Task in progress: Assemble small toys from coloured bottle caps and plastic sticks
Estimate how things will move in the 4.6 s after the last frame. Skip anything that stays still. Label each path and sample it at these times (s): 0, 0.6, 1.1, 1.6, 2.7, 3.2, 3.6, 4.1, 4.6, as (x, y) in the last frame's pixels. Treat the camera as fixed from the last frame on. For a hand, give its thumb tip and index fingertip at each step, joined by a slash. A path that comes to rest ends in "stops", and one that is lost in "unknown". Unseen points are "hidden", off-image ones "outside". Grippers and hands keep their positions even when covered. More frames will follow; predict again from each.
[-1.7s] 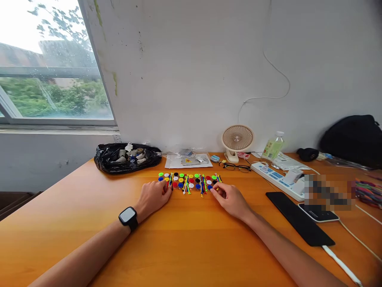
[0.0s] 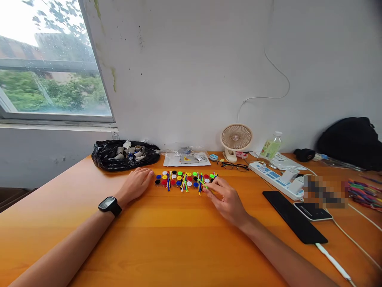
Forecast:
green plastic arrow stick: (205, 187) (205, 185) (190, 203) (191, 208) stops
green round cap: (165, 182) (183, 209) (191, 209) stops
left hand: (154, 174)/(155, 177) (183, 212)/(188, 213) (187, 206)/(189, 199) (185, 209)/(187, 211) (187, 217)/(190, 217) (176, 197)/(183, 183) (160, 175)/(162, 169) (158, 175)/(160, 169) (165, 183)/(169, 172)
right hand: (207, 189)/(203, 189) (209, 187)/(203, 188) (195, 204)/(189, 205) (195, 208)/(194, 210) (196, 208)/(198, 211) (208, 181)/(205, 194) (205, 187)/(207, 196) (209, 202)/(218, 206) (222, 195)/(214, 196)

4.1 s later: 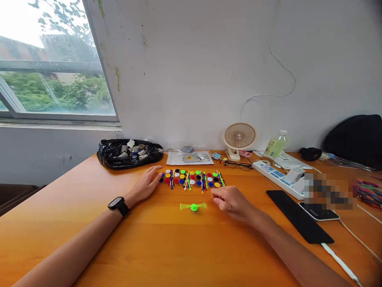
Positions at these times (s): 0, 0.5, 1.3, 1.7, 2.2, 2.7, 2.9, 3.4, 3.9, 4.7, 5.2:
blue round cap: (163, 175) (163, 175) (163, 175) (163, 175) hidden hidden hidden (164, 202) (176, 205) (190, 215) (190, 216)
left hand: (162, 174)/(164, 168) (168, 181)/(172, 171) (158, 172)/(161, 169) (160, 171)/(162, 170) (164, 175)/(167, 173) (162, 173)/(163, 177) (157, 169)/(153, 178) (172, 183)/(158, 196) (180, 193)/(172, 205) (190, 220)/(198, 206) (198, 210)/(196, 209)
right hand: (212, 200)/(221, 205) (225, 193)/(217, 195) (221, 192)/(214, 195) (214, 190)/(208, 184) (213, 192)/(208, 181) (213, 194)/(208, 182) (215, 192)/(207, 183) (214, 188)/(211, 178) (224, 200)/(221, 184) (217, 200)/(214, 193) (197, 206)/(200, 204)

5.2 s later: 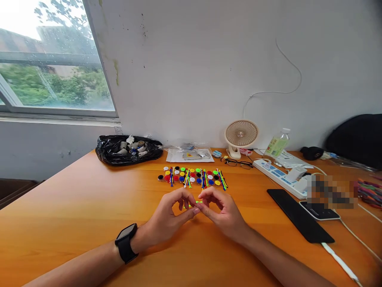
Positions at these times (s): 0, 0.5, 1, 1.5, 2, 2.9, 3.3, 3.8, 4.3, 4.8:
green plastic arrow stick: (197, 203) (197, 203) (198, 203) (198, 203) (199, 203) (199, 204) (196, 205) (188, 203) (207, 197) (231, 197)
left hand: (199, 208)/(196, 207) (198, 210)/(193, 209) (199, 211)/(192, 213) (199, 210)/(193, 212) (200, 211)/(196, 213) (197, 201)/(199, 213) (189, 193)/(183, 198) (159, 165)/(155, 171) (149, 167)/(148, 168) (167, 180)/(170, 178)
right hand: (198, 204)/(200, 202) (197, 206)/(200, 202) (197, 206)/(195, 209) (198, 206)/(196, 232) (199, 208)/(199, 233) (200, 202)/(196, 236) (196, 208)/(195, 209) (194, 219)/(186, 210) (214, 202)/(214, 206) (210, 198)/(211, 202)

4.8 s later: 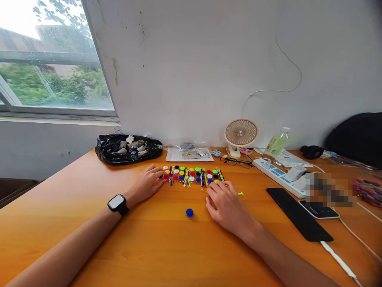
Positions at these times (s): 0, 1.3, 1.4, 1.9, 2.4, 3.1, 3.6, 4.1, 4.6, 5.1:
blue plastic arrow stick: (171, 176) (171, 176) (170, 178) (171, 182) (176, 184) (185, 211) (188, 211) (190, 209) stops
red round cap: hidden (184, 206) (184, 206) (184, 205) (184, 205) (196, 195) stops
left hand: (166, 179)/(169, 177) (169, 182)/(175, 177) (168, 181)/(174, 179) (169, 180)/(172, 182) (174, 187)/(175, 189) (189, 217)/(194, 218) (192, 218)/(195, 214) (192, 215)/(195, 213) (192, 215)/(191, 215) (179, 189)/(184, 186)
right hand: (210, 197)/(210, 201) (193, 223)/(186, 210) (193, 223)/(187, 210) (193, 223)/(187, 211) (192, 230)/(184, 212) (193, 213)/(194, 216) (192, 213)/(197, 214) (192, 208)/(196, 210) (195, 206)/(197, 207) (202, 190)/(202, 200)

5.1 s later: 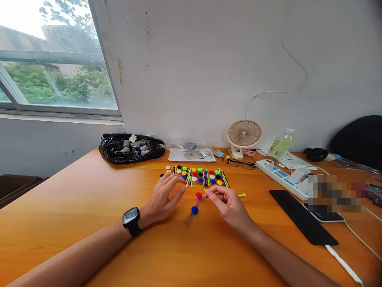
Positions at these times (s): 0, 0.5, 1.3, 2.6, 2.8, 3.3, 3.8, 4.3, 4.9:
blue plastic arrow stick: (194, 211) (194, 211) (194, 211) (191, 209) (201, 209) (211, 213) stops
red round cap: (199, 195) (199, 194) (197, 193) (198, 192) (198, 192) (198, 191) (192, 200) (195, 200) (195, 200)
red plastic arrow stick: (171, 177) (171, 177) (172, 178) (177, 184) (186, 188) (187, 190) (191, 195) (193, 199) (194, 199)
left hand: (182, 189)/(187, 186) (169, 178)/(170, 179) (170, 179)/(172, 179) (179, 186)/(182, 185) (181, 188)/(185, 189) (182, 191)/(184, 193) (189, 199)/(190, 200) (193, 202)/(195, 203) (193, 203)/(196, 203)
right hand: (205, 191)/(204, 200) (205, 194)/(200, 200) (203, 198)/(195, 195) (196, 222)/(196, 223) (200, 213)/(208, 218) (202, 205)/(198, 193) (202, 200)/(201, 198) (200, 200)/(196, 203) (202, 200)/(197, 204)

